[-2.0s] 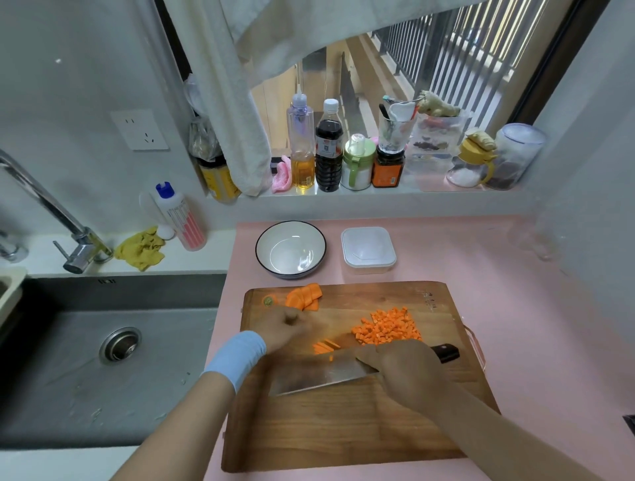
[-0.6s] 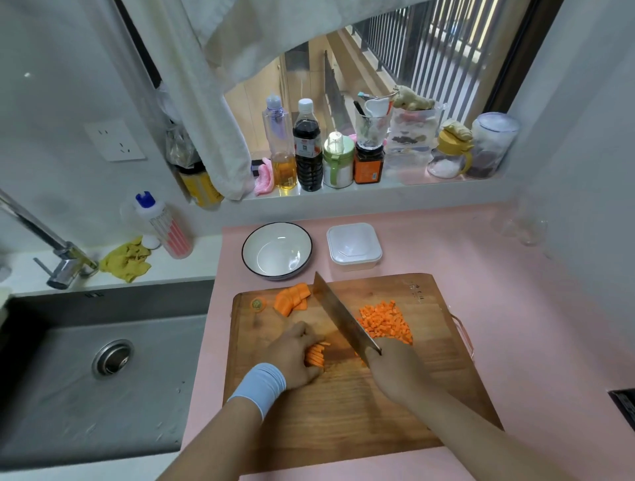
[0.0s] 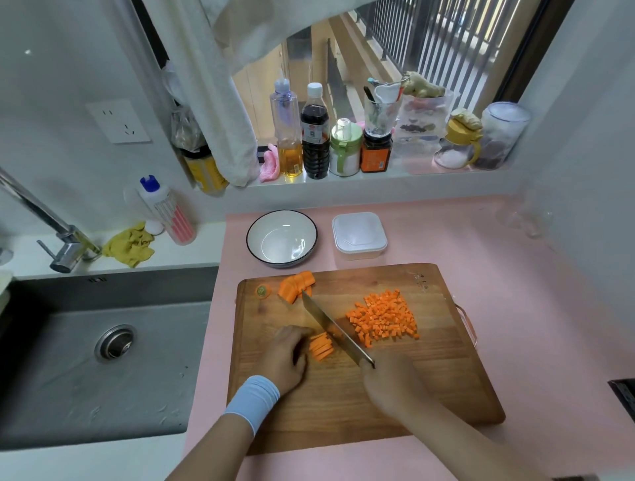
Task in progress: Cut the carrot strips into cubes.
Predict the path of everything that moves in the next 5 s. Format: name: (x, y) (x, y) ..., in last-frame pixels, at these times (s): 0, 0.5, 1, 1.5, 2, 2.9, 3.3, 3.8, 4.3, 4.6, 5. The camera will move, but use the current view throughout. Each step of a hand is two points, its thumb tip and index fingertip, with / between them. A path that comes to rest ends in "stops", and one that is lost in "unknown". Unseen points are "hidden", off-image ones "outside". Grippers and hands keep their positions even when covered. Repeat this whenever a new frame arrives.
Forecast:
steel cleaver with black handle: (342, 335) (337, 340) (330, 344) (325, 351) (318, 339) (323, 354) (317, 344) (319, 353) (323, 351) (315, 339) (315, 337)
left hand: (303, 350)/(311, 331) (312, 362)/(316, 338) (320, 359)/(317, 362) (318, 359)/(321, 354) (318, 359)/(314, 363) (318, 359)/(326, 351) (318, 357)/(316, 359) (319, 359)/(325, 351) (318, 359)/(318, 357) (319, 357)/(318, 357) (317, 361)/(314, 364)
right hand: (365, 358)/(369, 378) (359, 361)/(362, 379) (352, 366)/(352, 369) (352, 372)/(346, 364) (346, 366)/(341, 368) (359, 383)/(345, 369) (348, 372)/(340, 373) (351, 379)/(341, 374) (350, 375)/(345, 379) (343, 365)/(341, 373) (345, 364)/(340, 372)

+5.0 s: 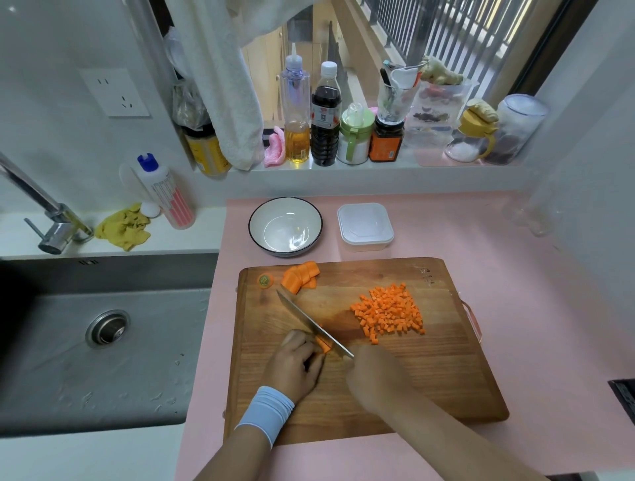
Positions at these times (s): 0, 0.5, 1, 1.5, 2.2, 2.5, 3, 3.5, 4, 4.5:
steel cleaver with black handle: (321, 330) (327, 343) (315, 327) (315, 327) (320, 340) (311, 325) (333, 319) (359, 314) (383, 334) (381, 344)
left hand: (321, 354)/(318, 357) (321, 355)/(320, 355) (310, 344)/(315, 342) (317, 353)/(317, 355) (317, 352)/(317, 354) (318, 355)/(318, 354) (311, 330)/(315, 325) (295, 303)/(306, 303) (350, 316)/(372, 326) (363, 325)/(395, 322)
right hand: (352, 358)/(347, 366) (356, 368)/(353, 378) (343, 353)/(340, 361) (343, 355)/(339, 364) (349, 366)/(348, 377) (336, 352)/(337, 361) (355, 340)/(360, 358) (397, 324)/(388, 325) (430, 336)/(412, 335) (437, 372)/(427, 364)

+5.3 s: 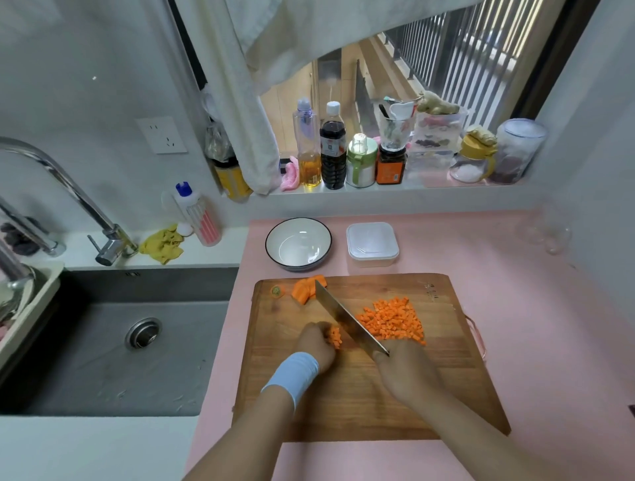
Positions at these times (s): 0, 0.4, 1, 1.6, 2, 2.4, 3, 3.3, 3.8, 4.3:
steel cleaver with black handle: (353, 325) (323, 350) (358, 320) (340, 317) (335, 326) (334, 328) (325, 345) (331, 347) (362, 336) (356, 331)
small stack of carrot slices: hidden hidden hidden (317, 333) (318, 336) (325, 345) (329, 347) (330, 350) (328, 345) (328, 345)
left hand: (325, 342)/(331, 328) (283, 328)/(293, 323) (297, 302)/(304, 297) (315, 346)/(322, 328) (319, 348)/(319, 336) (327, 361)/(317, 348) (328, 356)/(334, 348) (328, 357)/(334, 348) (345, 305)/(352, 310) (316, 295)/(327, 290)
right hand: (376, 350)/(375, 365) (342, 367)/(348, 392) (374, 337)/(374, 362) (357, 336)/(362, 359) (357, 343)/(357, 363) (354, 345)/(351, 359) (349, 358)/(344, 355) (358, 362)/(351, 351) (384, 350)/(375, 342) (387, 346)/(376, 344)

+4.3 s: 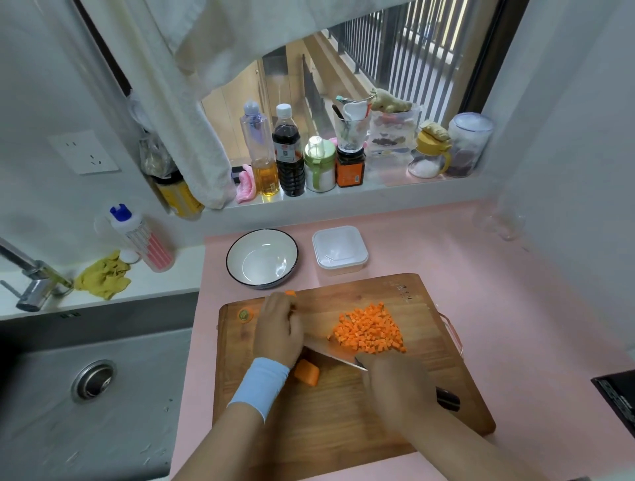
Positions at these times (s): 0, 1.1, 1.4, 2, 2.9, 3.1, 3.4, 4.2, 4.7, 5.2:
steel cleaver with black handle: (335, 352) (312, 373) (314, 365) (307, 372) (311, 365) (310, 370) (314, 377) (305, 366) (311, 371) (300, 362)
left hand: (289, 319)/(300, 312) (308, 380)/(312, 375) (307, 377)/(310, 378) (306, 384)/(314, 375) (306, 381)/(312, 378) (305, 383)/(311, 378) (305, 381)/(313, 376) (306, 380)/(308, 380) stops
right hand: (369, 365)/(357, 363) (342, 386)/(340, 387) (345, 385)/(348, 395) (340, 388)/(337, 388) (344, 387)/(348, 394) (348, 393)/(345, 396) (353, 396)/(352, 400) (336, 384)/(346, 394) (338, 390)/(351, 399) (329, 383)/(341, 397)

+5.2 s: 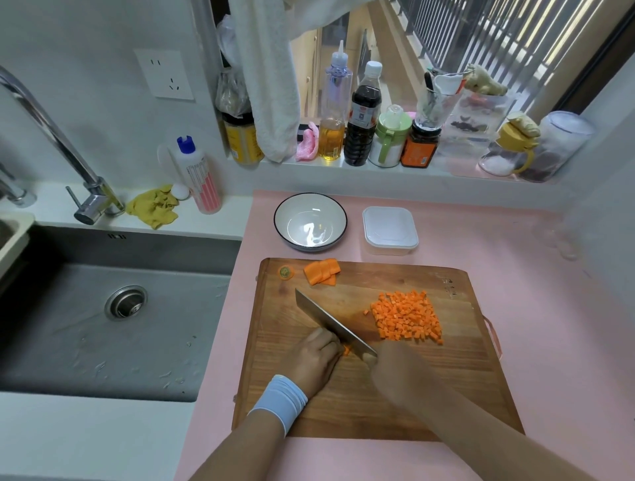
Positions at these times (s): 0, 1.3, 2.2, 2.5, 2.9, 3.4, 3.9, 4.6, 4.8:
steel cleaver with black handle: (339, 328) (337, 330) (353, 337) (347, 350) (389, 313) (378, 315) (368, 325) (357, 333) (356, 332)
left hand: (340, 346)/(341, 348) (340, 348)/(341, 349) (278, 277)/(291, 277) (343, 329)/(348, 330) (321, 328)/(331, 327) (338, 360)/(337, 348) (349, 349)/(344, 325) (348, 354)/(339, 332) (351, 357)/(343, 335)
right hand: (366, 355)/(375, 371) (363, 355)/(374, 372) (395, 346)/(377, 343) (405, 354)/(379, 349) (414, 336)/(413, 354) (401, 343)/(405, 363) (387, 351)/(392, 374) (376, 357)/(379, 374) (375, 357)/(377, 373)

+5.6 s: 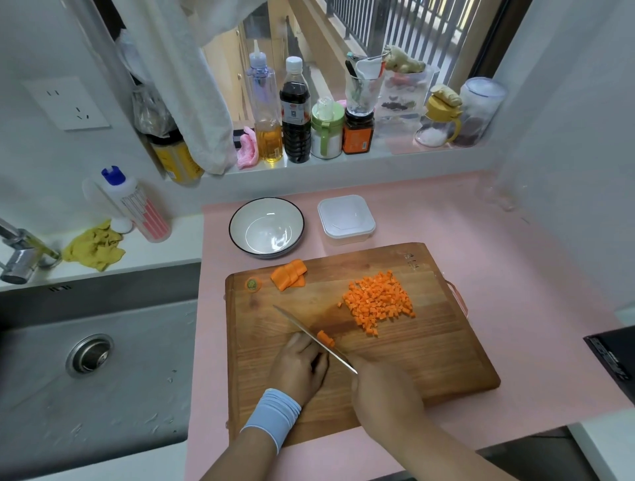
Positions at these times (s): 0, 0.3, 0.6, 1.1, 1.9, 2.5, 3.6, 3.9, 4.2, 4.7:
steel cleaver with black handle: (323, 346) (327, 336) (323, 327) (326, 341) (317, 329) (320, 344) (310, 336) (315, 342) (307, 334) (324, 321)
left hand: (324, 354)/(327, 347) (324, 351)/(323, 354) (323, 354)/(323, 354) (325, 353)/(324, 354) (316, 353)/(315, 348) (318, 354)/(318, 357) (316, 356)/(317, 359) (315, 357)/(317, 359) (314, 360)/(316, 359) (314, 347)/(311, 334)
right hand: (357, 368)/(346, 363) (355, 360)/(351, 367) (351, 355)/(347, 360) (353, 362)/(351, 368) (344, 355)/(344, 364) (350, 366)/(349, 374) (337, 360)/(338, 369) (343, 367)/(343, 375) (335, 362)/(334, 369) (345, 340)/(347, 358)

